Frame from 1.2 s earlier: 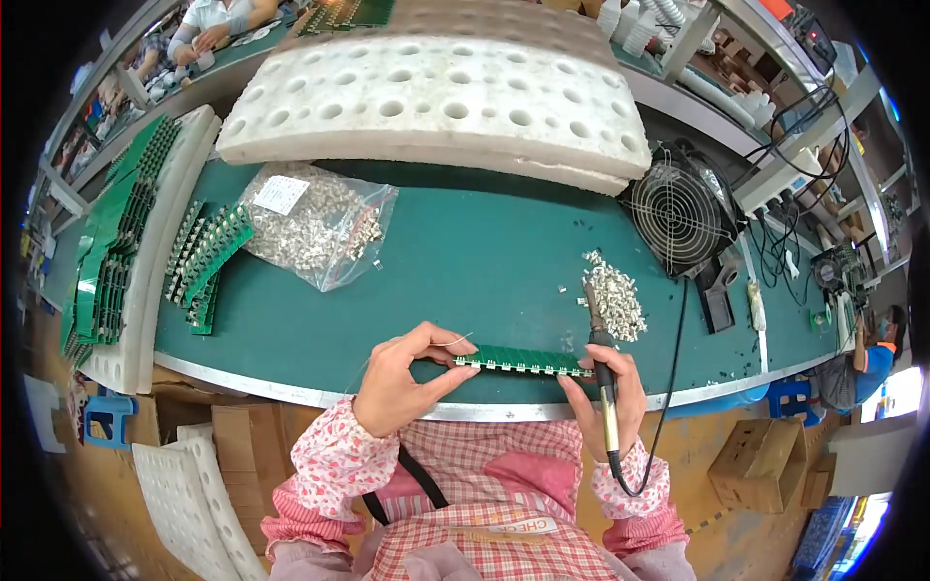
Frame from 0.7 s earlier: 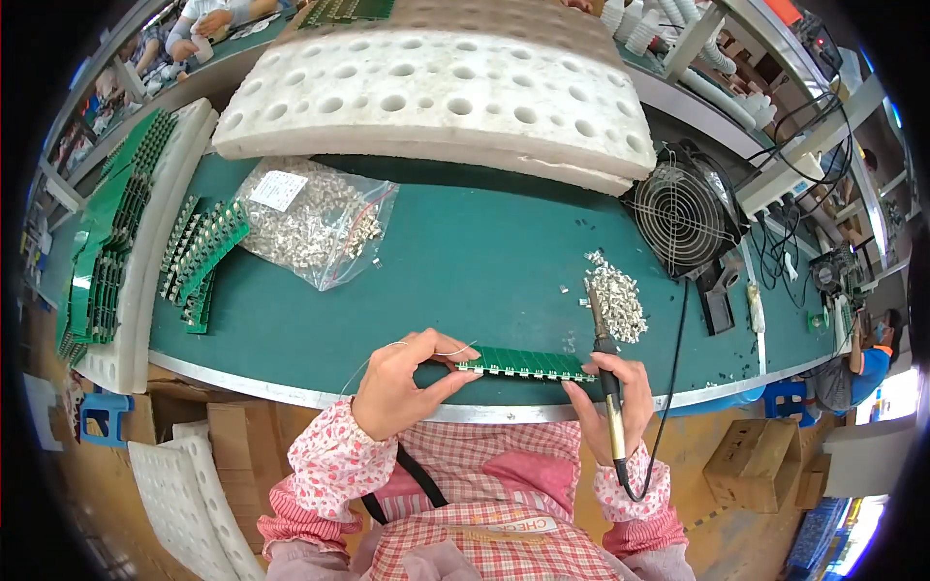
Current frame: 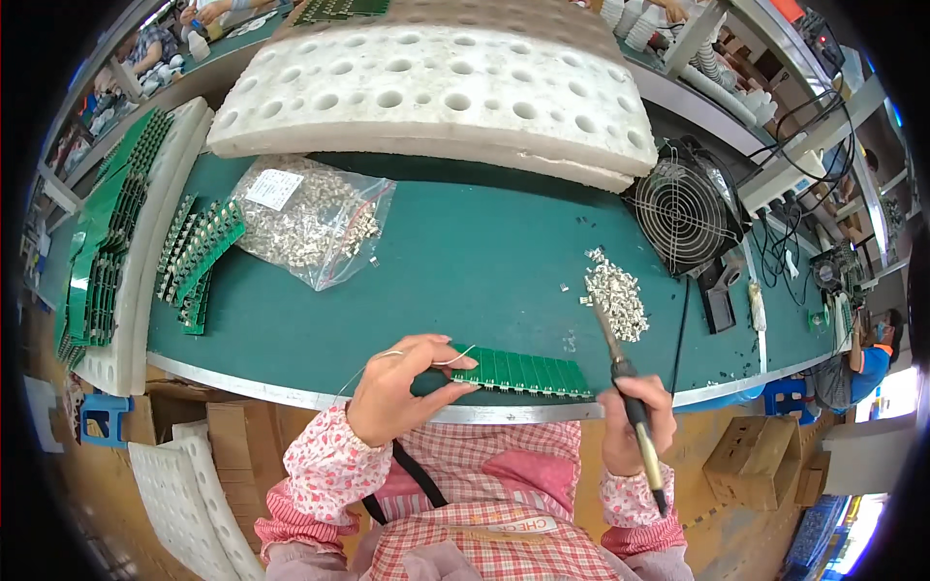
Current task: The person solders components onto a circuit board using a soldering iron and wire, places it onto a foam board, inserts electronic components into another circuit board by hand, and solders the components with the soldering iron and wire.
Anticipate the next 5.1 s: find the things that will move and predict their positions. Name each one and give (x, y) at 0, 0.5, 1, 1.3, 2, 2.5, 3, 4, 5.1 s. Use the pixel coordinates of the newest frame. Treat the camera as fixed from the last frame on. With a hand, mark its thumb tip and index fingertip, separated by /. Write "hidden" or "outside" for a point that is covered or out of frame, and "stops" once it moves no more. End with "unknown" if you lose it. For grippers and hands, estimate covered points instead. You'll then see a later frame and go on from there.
soldering iron: (631, 398) (580, 414) (580, 412) (585, 413) (588, 412) (643, 376) (625, 379) (617, 392) (612, 401)
thin solder wire: (392, 353) (393, 370) (393, 371) (393, 372) (394, 371) (396, 344) (405, 332) (421, 353) (380, 373)
left hand: (465, 384)/(456, 366) (464, 397)/(459, 374) (465, 400)/(454, 377) (466, 399)/(455, 377) (466, 399)/(452, 379) (465, 372)/(447, 355) (464, 362)/(443, 340) (463, 380)/(445, 358) (446, 396)/(435, 376)
right hand: (594, 399)/(620, 381) (561, 412)/(570, 399) (561, 414)/(570, 399) (565, 405)/(573, 400) (571, 402)/(576, 401) (605, 381)/(627, 356) (582, 380)/(612, 353) (577, 397)/(605, 373) (573, 410)/(599, 385)

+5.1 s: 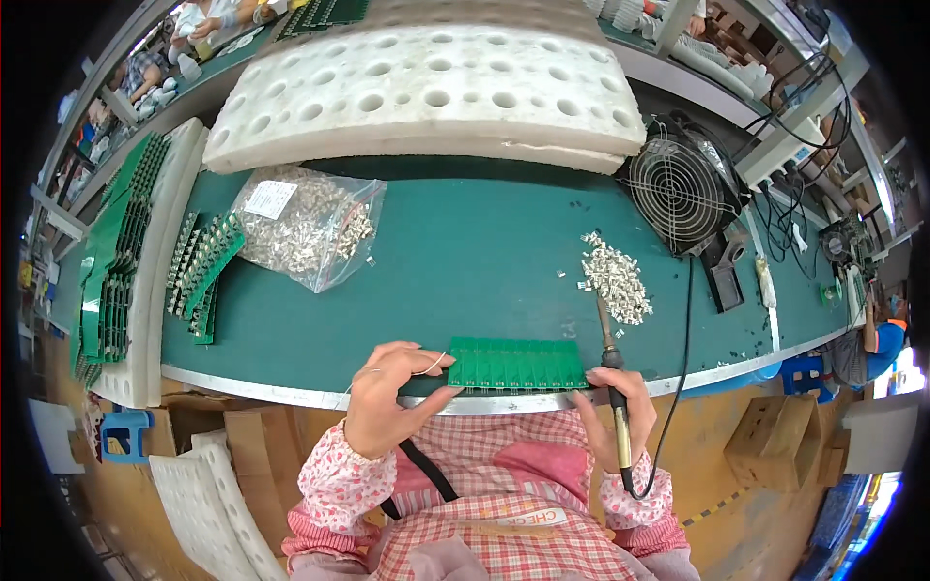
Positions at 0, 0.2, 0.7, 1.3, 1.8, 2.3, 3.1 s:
soldering iron: (615, 386) (616, 386) (611, 419) (560, 424) (561, 415) (561, 421) (611, 381)
thin solder wire: (381, 369) (386, 380) (388, 393) (389, 399) (389, 399) (389, 397) (386, 386)
left hand: (447, 389)/(433, 369) (450, 390)/(440, 376) (446, 388)/(442, 380) (445, 394)/(444, 381) (445, 393)/(436, 390) (445, 392)/(437, 391) (447, 383)/(445, 370)
right hand: (576, 397)/(600, 370) (578, 396)/(600, 368) (581, 416)/(595, 399) (542, 425)/(549, 410) (544, 408)/(552, 402) (533, 419)/(537, 408) (577, 391)/(593, 365)

